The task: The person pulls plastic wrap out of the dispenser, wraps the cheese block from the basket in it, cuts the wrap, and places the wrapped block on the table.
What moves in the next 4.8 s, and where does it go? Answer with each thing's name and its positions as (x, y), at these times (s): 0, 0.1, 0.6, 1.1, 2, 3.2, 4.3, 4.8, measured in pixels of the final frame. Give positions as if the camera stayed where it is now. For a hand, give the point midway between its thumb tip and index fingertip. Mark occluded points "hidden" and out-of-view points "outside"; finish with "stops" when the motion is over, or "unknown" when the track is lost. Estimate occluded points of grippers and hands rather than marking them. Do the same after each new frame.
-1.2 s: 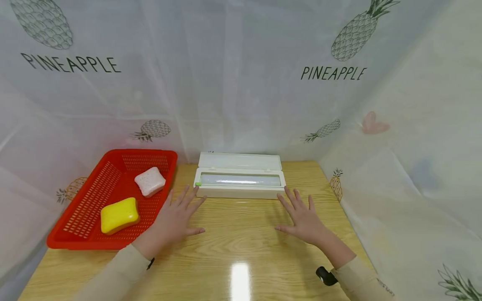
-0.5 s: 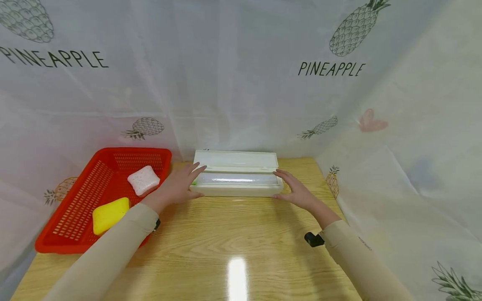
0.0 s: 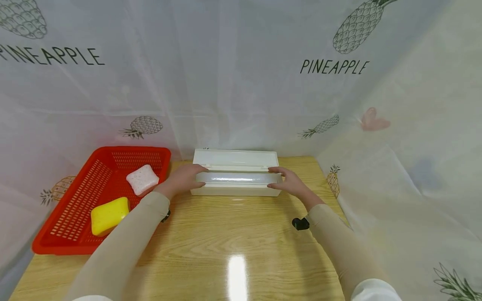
clear plastic wrap: (237, 178) (238, 178) (237, 178) (236, 177) (236, 175) (238, 166) (240, 151) (242, 145)
left hand: (206, 179) (207, 179) (206, 177) (204, 178) (200, 173) (194, 155) (186, 124) (185, 110)
right hand: (269, 179) (269, 179) (268, 177) (268, 178) (273, 172) (286, 152) (301, 121) (312, 108)

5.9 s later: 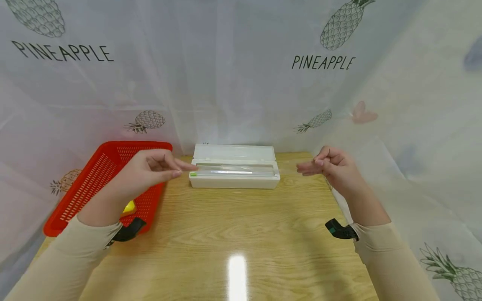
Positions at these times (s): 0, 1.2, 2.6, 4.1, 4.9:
clear plastic wrap: (241, 170) (236, 215) (237, 224) (232, 216) (232, 216)
left hand: (179, 175) (192, 271) (194, 250) (195, 178) (196, 172)
right hand: (320, 165) (287, 254) (288, 252) (273, 182) (272, 175)

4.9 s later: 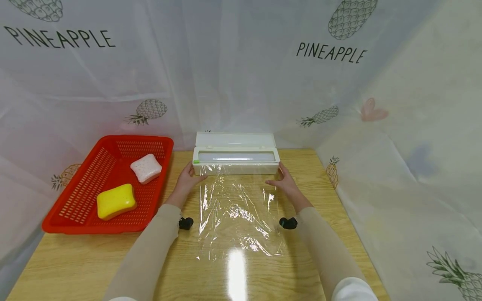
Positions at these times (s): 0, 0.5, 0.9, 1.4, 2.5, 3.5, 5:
yellow cheese block: (116, 201) (116, 201) (116, 201) (116, 201) (117, 200) (133, 179) (235, 208)
left hand: (198, 168) (191, 161) (165, 153) (135, 175) (110, 206) (125, 181) (232, 212)
right hand: (276, 172) (275, 160) (251, 157) (214, 175) (192, 203) (214, 197) (246, 210)

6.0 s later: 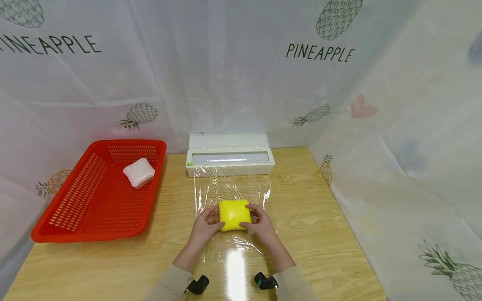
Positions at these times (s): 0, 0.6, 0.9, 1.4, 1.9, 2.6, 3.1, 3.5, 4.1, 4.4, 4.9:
clear plastic wrap: (233, 213) (233, 213) (233, 213) (233, 213) (233, 213) (233, 213) (234, 212) (234, 211) (233, 204) stops
left hand: (221, 217) (221, 221) (221, 222) (208, 237) (198, 264) (196, 269) (197, 267) (195, 264) (193, 237) (192, 232) (194, 223)
right hand: (244, 217) (243, 219) (243, 219) (265, 230) (276, 250) (279, 259) (280, 258) (282, 252) (282, 223) (282, 220) (278, 215)

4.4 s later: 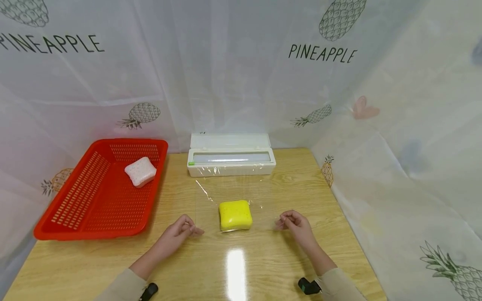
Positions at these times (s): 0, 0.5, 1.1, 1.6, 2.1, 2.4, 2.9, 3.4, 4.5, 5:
left hand: (193, 232) (195, 223) (200, 228) (201, 228) (201, 227) (199, 227) (191, 226) (213, 233) (207, 232) (230, 236)
right hand: (283, 221) (279, 215) (274, 219) (273, 221) (273, 221) (273, 223) (277, 220) (258, 229) (259, 229) (244, 234)

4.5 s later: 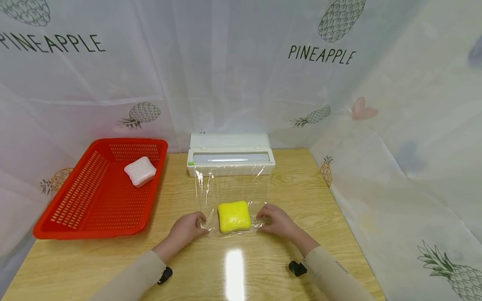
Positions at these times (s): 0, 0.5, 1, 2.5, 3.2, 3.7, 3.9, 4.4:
yellow cheese block: (234, 217) (234, 216) (235, 215) (233, 201) (233, 195) (233, 191) stops
clear plastic wrap: (233, 203) (234, 201) (233, 201) (232, 191) (232, 188) stops
left hand: (207, 231) (230, 235) (229, 234) (226, 203) (228, 194) (226, 185) stops
right hand: (258, 228) (243, 234) (242, 231) (242, 207) (241, 192) (241, 189) stops

